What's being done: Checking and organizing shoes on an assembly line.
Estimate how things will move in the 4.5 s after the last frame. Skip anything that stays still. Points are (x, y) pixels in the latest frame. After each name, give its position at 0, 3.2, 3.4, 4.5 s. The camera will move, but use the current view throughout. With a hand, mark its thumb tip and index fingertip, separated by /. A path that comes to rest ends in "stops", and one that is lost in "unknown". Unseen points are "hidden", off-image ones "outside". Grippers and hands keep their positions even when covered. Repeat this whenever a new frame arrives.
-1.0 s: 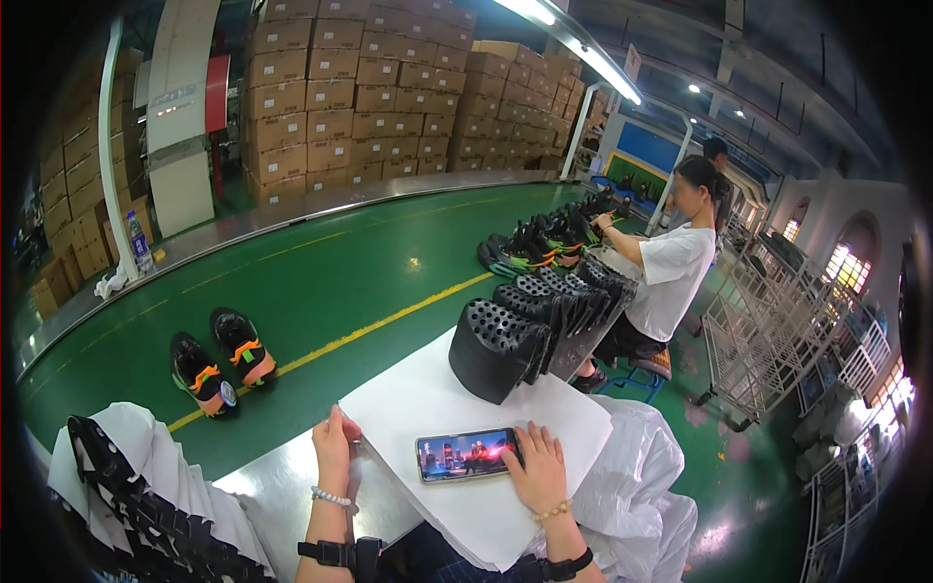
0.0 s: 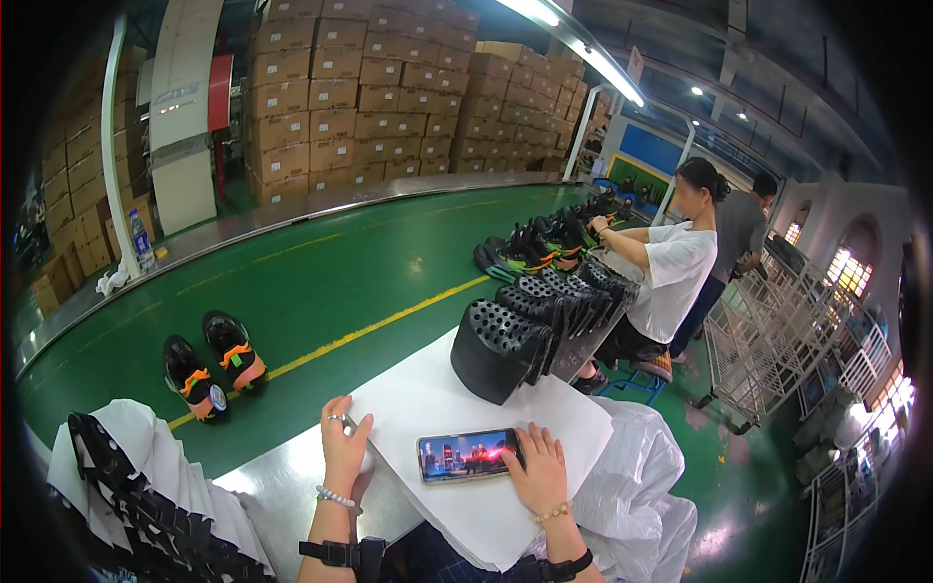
left hand: (369, 419)/(351, 401) (411, 455)/(420, 421) (409, 454)/(422, 421) (378, 423)/(373, 425)

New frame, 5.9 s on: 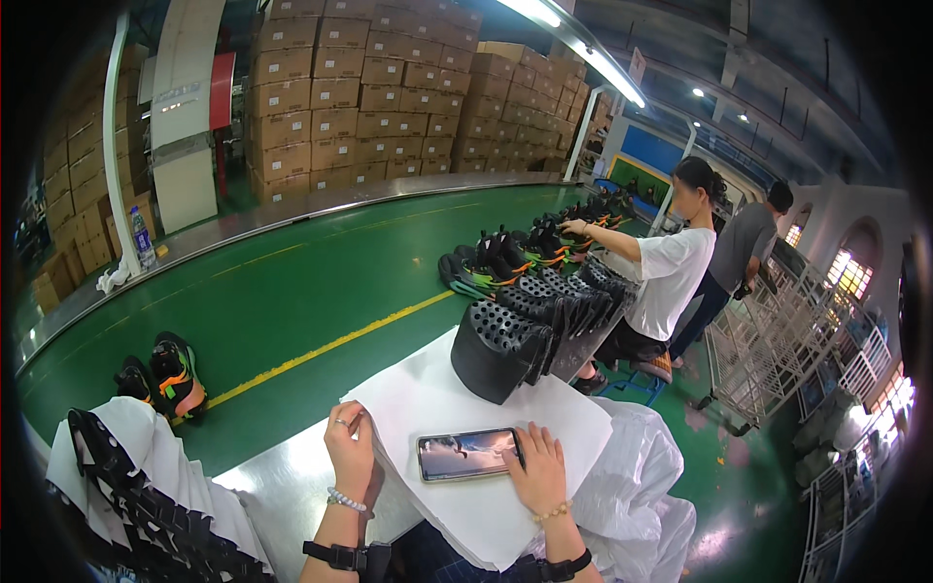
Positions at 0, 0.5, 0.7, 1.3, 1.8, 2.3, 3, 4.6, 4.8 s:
left hand: (364, 416)/(363, 408) (368, 416)/(366, 413) (369, 416)/(366, 417) (376, 420)/(370, 422) (380, 423)/(371, 426) (383, 425)/(371, 430) (391, 432)/(378, 435) (410, 450)/(403, 448) (409, 451)/(403, 449)

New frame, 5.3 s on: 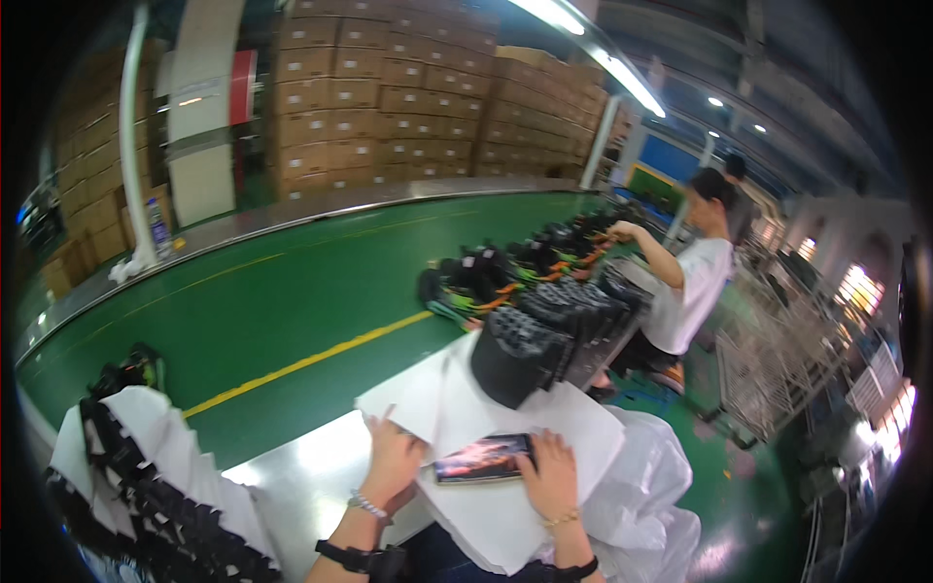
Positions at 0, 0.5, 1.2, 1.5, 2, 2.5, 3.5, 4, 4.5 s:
pair of black sneakers with green and orange trim: (456, 290) (456, 290) (456, 290) (456, 290) (456, 290) (456, 290) (450, 299) (353, 331) (349, 363)
white paper sheet: (493, 443) (520, 437) (524, 433) (524, 437) (511, 439) stops
left hand: (428, 447)/(431, 432) (446, 440)/(446, 434) (453, 442)/(451, 438) (453, 442)/(452, 435) (413, 422)/(399, 401) (401, 429)/(379, 399) (478, 325)/(464, 321) (376, 353)/(364, 347) (308, 362)/(305, 357)
right hand: (525, 460)/(541, 437) (315, 566)/(301, 540) (170, 437)/(180, 433) (176, 438)/(186, 442) (163, 465)/(186, 464) (450, 505)/(444, 494) (561, 472)/(558, 472) (584, 449)/(575, 453) (590, 307)/(599, 296)

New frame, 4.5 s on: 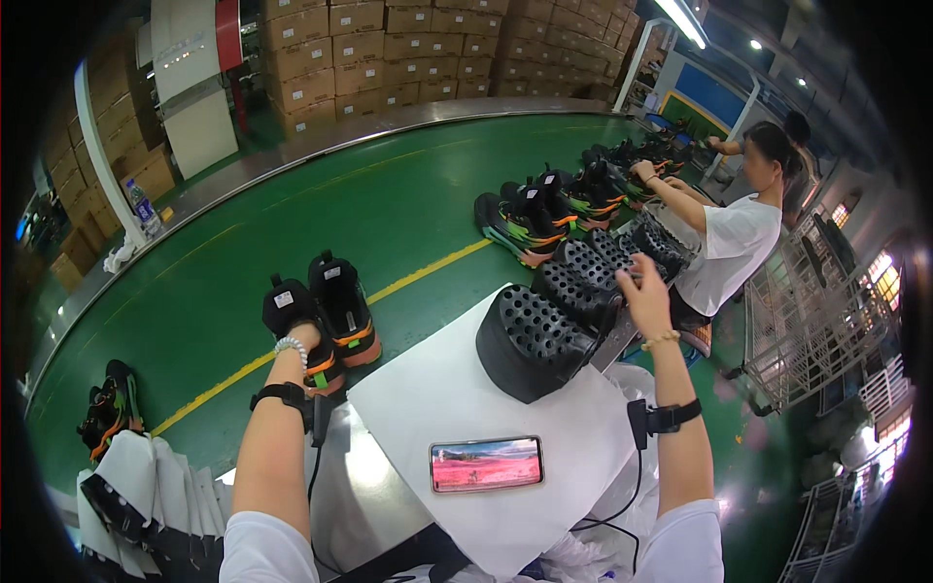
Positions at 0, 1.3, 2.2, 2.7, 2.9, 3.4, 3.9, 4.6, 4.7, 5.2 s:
pair of black sneakers with green and orange trim: (322, 321) (265, 350) (244, 346) (235, 350) (260, 344) (262, 344) (246, 351) (269, 366) (241, 379) (205, 388)
black perforated shoe insert: (609, 257) (297, 357) hidden hidden hidden hidden hidden hidden hidden hidden
black perforated shoe insert: hidden hidden hidden (570, 262) (570, 262) (598, 265) (605, 237) (300, 338) (264, 354) (270, 337)
left hand: (278, 326)/(275, 319) (287, 404)/(258, 380) (304, 405)/(277, 384) (251, 413)/(231, 392) (269, 391)/(255, 368) (296, 336)/(296, 330) (273, 377)/(272, 375) (290, 374)/(277, 363) (288, 396)/(268, 381) (294, 406)/(278, 388)
right hand: (598, 268)/(609, 252) (281, 366)/(307, 327) (269, 362)/(283, 354) (202, 398)/(198, 377) (328, 392)/(286, 281) (611, 290)/(629, 269) (611, 265)/(635, 249) (307, 381)/(323, 336) (276, 380)/(290, 348) (271, 362)/(274, 338)

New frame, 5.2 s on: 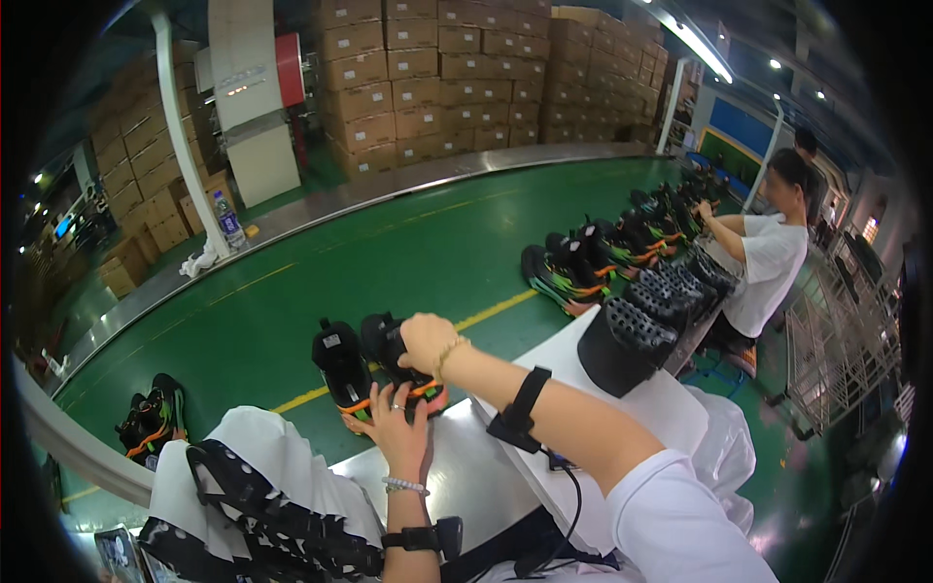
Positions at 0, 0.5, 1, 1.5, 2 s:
pair of black sneakers with green and orange trim: (373, 367) (355, 359) (375, 347) hidden hidden
left hand: (421, 404)/(408, 388) (410, 409)/(398, 395) (397, 395)/(381, 381) (381, 368)/(347, 356) (520, 289)/(518, 283)
right hand: (408, 363)/(412, 343) (385, 373)/(389, 363) (415, 426)/(401, 414) (635, 368)/(614, 384) (627, 398)/(612, 409)

